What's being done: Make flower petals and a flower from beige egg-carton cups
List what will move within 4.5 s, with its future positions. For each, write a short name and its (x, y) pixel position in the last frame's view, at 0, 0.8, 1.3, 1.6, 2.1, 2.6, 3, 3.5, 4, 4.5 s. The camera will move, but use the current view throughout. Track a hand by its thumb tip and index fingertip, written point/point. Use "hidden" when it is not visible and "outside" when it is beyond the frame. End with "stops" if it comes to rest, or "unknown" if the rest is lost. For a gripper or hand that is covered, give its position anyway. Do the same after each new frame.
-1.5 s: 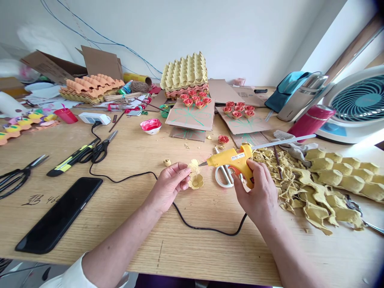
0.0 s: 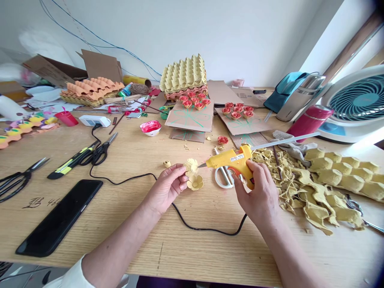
left hand: (188, 169)/(184, 168) (187, 167)/(186, 167) (189, 167)/(186, 169) (190, 167)/(187, 169) (191, 170)/(187, 171) (192, 171)/(186, 173) (193, 172)/(187, 176) stops

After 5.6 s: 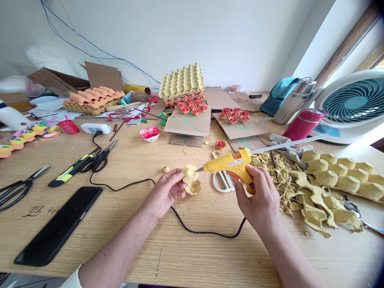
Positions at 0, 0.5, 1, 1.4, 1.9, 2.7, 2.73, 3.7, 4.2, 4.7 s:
yellow hot glue gun: (232, 163) (237, 158) (230, 168) stops
smaller egg-carton petal cup: (190, 173) (194, 176) (170, 156) (189, 169) (201, 180) (206, 189) (206, 190) (201, 196) stops
larger egg-carton petal cup: (193, 187) (193, 187) (193, 187) (193, 187) (194, 190) (196, 193) (196, 194) (196, 199) (196, 200) (197, 202)
left hand: (186, 175)/(183, 176) (194, 179)/(189, 183) (168, 166)/(165, 166) (182, 179)/(186, 180) (197, 192)/(197, 197) (197, 201)/(199, 188) (198, 202)/(199, 188) (199, 204)/(198, 192) (200, 205)/(198, 193) (200, 206)/(197, 197)
right hand: (236, 178)/(242, 167) (233, 175)/(245, 164) (228, 177)/(235, 172) (230, 177)/(230, 172) (207, 194)/(202, 194) (215, 202)/(212, 204) (215, 203)/(211, 205) (208, 209)/(206, 212) (207, 210)/(206, 214) (207, 212)/(206, 217)

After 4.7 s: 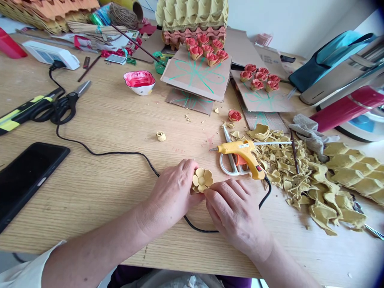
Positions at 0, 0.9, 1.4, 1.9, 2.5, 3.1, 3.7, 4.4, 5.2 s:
left hand: (200, 187)/(198, 177) (196, 191)/(198, 175) (197, 191)/(205, 170) (197, 186)/(205, 173) (200, 186)/(204, 174) (196, 188)/(203, 171) (198, 187)/(206, 174) (198, 188)/(204, 175) (206, 195)/(210, 180)
right hand: (209, 199)/(207, 202) (209, 194)/(206, 192) (215, 185)/(210, 173) (213, 185)/(208, 175) (213, 185)/(209, 178) (213, 185)/(208, 175) (207, 190)/(205, 173) (207, 190)/(206, 172) (213, 192)/(211, 174)

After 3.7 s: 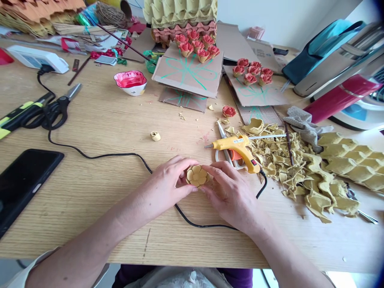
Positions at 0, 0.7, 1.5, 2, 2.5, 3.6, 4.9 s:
smaller egg-carton petal cup: (197, 175) (199, 176) (200, 181) (199, 183) (200, 184) (204, 177) (204, 177)
larger egg-carton petal cup: (196, 178) (198, 178) (198, 184) (197, 186) (198, 187) (202, 180) (203, 180)
left hand: (195, 184)/(202, 171) (195, 186)/(200, 172) (203, 192)/(206, 176) (202, 193)/(203, 185) (202, 191)/(204, 183) (211, 192)/(205, 165) (200, 187)/(211, 166)
right hand: (203, 186)/(200, 170) (203, 187)/(201, 169) (209, 188)/(206, 170) (202, 199)/(199, 193) (204, 199)/(199, 189) (223, 188)/(206, 183) (209, 191)/(205, 178)

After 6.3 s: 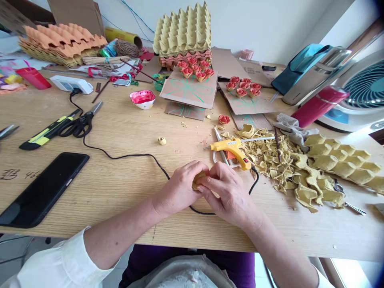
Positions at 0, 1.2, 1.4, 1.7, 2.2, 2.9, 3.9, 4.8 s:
smaller egg-carton petal cup: (199, 180) (200, 181) (203, 188) (201, 182) (195, 171) stops
larger egg-carton petal cup: (198, 182) (199, 184) (203, 191) (200, 185) (195, 173) stops
small rolled egg-carton bud: (162, 141) (162, 141) (162, 141) (162, 141) (162, 141) (162, 141) hidden (169, 138)
left hand: (201, 183)/(206, 180) (208, 187)/(216, 156) (210, 195)/(222, 157) (209, 194)/(216, 154) (201, 177)/(207, 159) (286, 232)/(286, 207) (165, 137)/(162, 128) (172, 140)/(172, 135)
right hand: (201, 187)/(199, 189) (209, 174)/(208, 166) (204, 177)/(206, 180) (249, 160)/(240, 162) (234, 158)/(237, 138) (240, 158)/(254, 135) unknown

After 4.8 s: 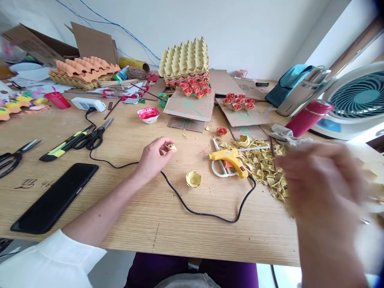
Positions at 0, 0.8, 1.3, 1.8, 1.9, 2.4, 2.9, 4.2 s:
small rolled egg-carton bud: (172, 148) (183, 154) (187, 158) (190, 161) stops
left hand: (174, 150)/(174, 145) (186, 157)/(184, 153) (189, 159)/(189, 156) (191, 163)/(193, 159) (192, 163)/(193, 159) (192, 164)/(191, 160) stops

